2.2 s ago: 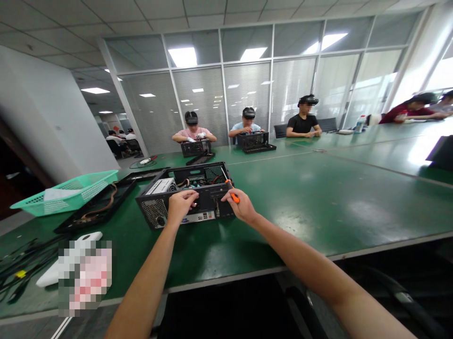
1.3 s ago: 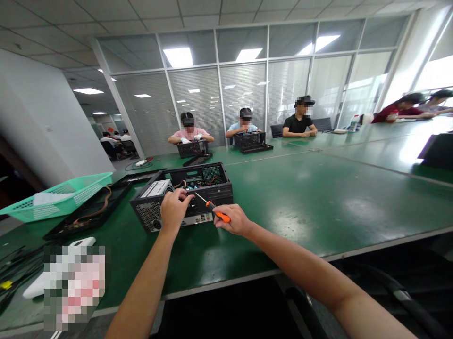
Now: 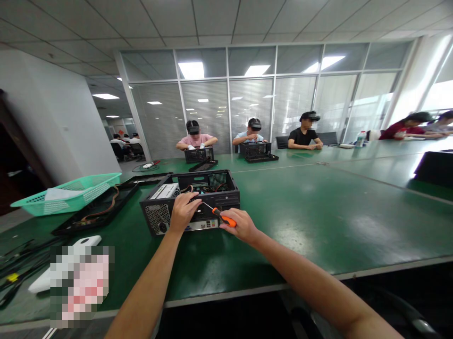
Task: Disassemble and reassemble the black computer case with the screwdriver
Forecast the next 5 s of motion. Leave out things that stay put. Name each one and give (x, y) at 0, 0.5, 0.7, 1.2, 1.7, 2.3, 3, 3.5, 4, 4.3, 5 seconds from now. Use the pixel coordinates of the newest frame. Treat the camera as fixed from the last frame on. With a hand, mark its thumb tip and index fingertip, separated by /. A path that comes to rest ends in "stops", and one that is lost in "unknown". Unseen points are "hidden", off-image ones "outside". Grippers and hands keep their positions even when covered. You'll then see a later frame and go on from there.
orange-handled screwdriver: (219, 215) (217, 218) (217, 218) (217, 218) (216, 218) (214, 219) (214, 218) (213, 218) (221, 204) stops
left hand: (199, 204)/(202, 201) (199, 205)/(202, 202) (199, 205)/(202, 202) (199, 204)/(202, 202) (200, 205)/(202, 201) (200, 204)/(201, 201) (200, 204)/(201, 202) (201, 203)/(202, 201) (208, 198)/(209, 196) stops
right hand: (220, 229)/(220, 217) (216, 234)/(216, 221) (217, 234)/(217, 221) (216, 233)/(216, 220) (213, 230)/(216, 220) (212, 232)/(214, 223) (212, 233)/(215, 223) (212, 231)/(214, 219) (224, 216)/(224, 207) (227, 217)/(225, 208) (231, 214)/(222, 206)

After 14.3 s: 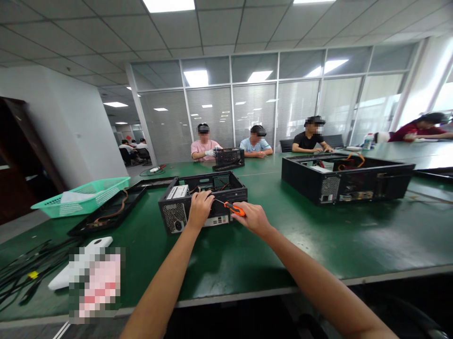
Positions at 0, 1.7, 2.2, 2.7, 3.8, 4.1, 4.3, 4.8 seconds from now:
orange-handled screwdriver: (231, 207) (242, 170) (318, 162) (279, 173) (261, 196) (253, 185) (252, 182) (255, 179)
small black computer case: (203, 202) (204, 159) stops
large black computer case with orange cables: (345, 177) (345, 177) (342, 179) (325, 190) (206, 213) (201, 204) (202, 201) (205, 198)
left hand: (213, 201)/(215, 198) (208, 185)/(209, 186) (240, 215)/(246, 216) (245, 252)/(253, 251) (227, 242)/(231, 236) (223, 227)/(227, 224) (218, 215)/(224, 211) (206, 197)/(206, 198)
right hand: (233, 217)/(234, 207) (240, 165)/(245, 170) (315, 164)/(323, 166) (270, 178)/(276, 177) (248, 200)/(253, 196) (245, 187)/(247, 187) (245, 181)/(247, 182) (249, 178)/(250, 179)

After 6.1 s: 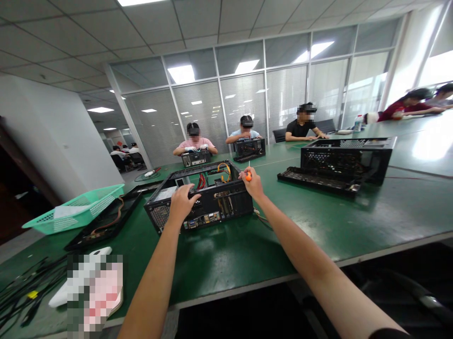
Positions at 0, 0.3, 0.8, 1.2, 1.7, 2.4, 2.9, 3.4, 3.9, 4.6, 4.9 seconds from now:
orange-handled screwdriver: (248, 174) (253, 173) (225, 207) (223, 206) (222, 206) (222, 200) (217, 207) (218, 207) (220, 203) stops
left hand: (200, 195)/(196, 189) (202, 195)/(201, 190) (207, 194)/(208, 192) stops
right hand: (242, 174)/(244, 174) (246, 173)/(245, 172) (226, 213)/(223, 207) (223, 213)/(220, 206) (221, 213)/(219, 206) (223, 212)/(225, 205) (221, 220)/(219, 213) (221, 222)/(222, 213) (224, 215)/(223, 207) (223, 215)/(227, 207) (225, 211)/(226, 202)

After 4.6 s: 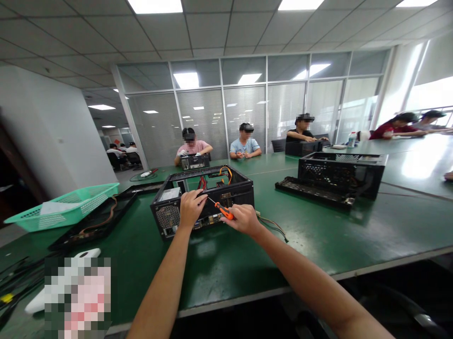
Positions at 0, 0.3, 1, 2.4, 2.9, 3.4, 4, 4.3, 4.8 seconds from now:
orange-handled screwdriver: (221, 208) (221, 207) (251, 193) (247, 173) (329, 154) (285, 165) (219, 182) (187, 188) (235, 197)
large black computer case with orange cables: (203, 200) (202, 200) (202, 201) (201, 165) stops
black computer case with loose front panel: (339, 176) (339, 176) (339, 176) (339, 176) (335, 172) (293, 185) (231, 203) (197, 208) (199, 199)
left hand: (206, 199)/(208, 197) (206, 198)/(209, 197) (197, 216)/(200, 216) (206, 192)/(208, 194) (233, 214)/(234, 217) unknown
right hand: (222, 220)/(226, 212) (224, 216)/(226, 207) (243, 197)/(244, 193) (243, 173)/(246, 172) (326, 154)/(332, 154) unknown

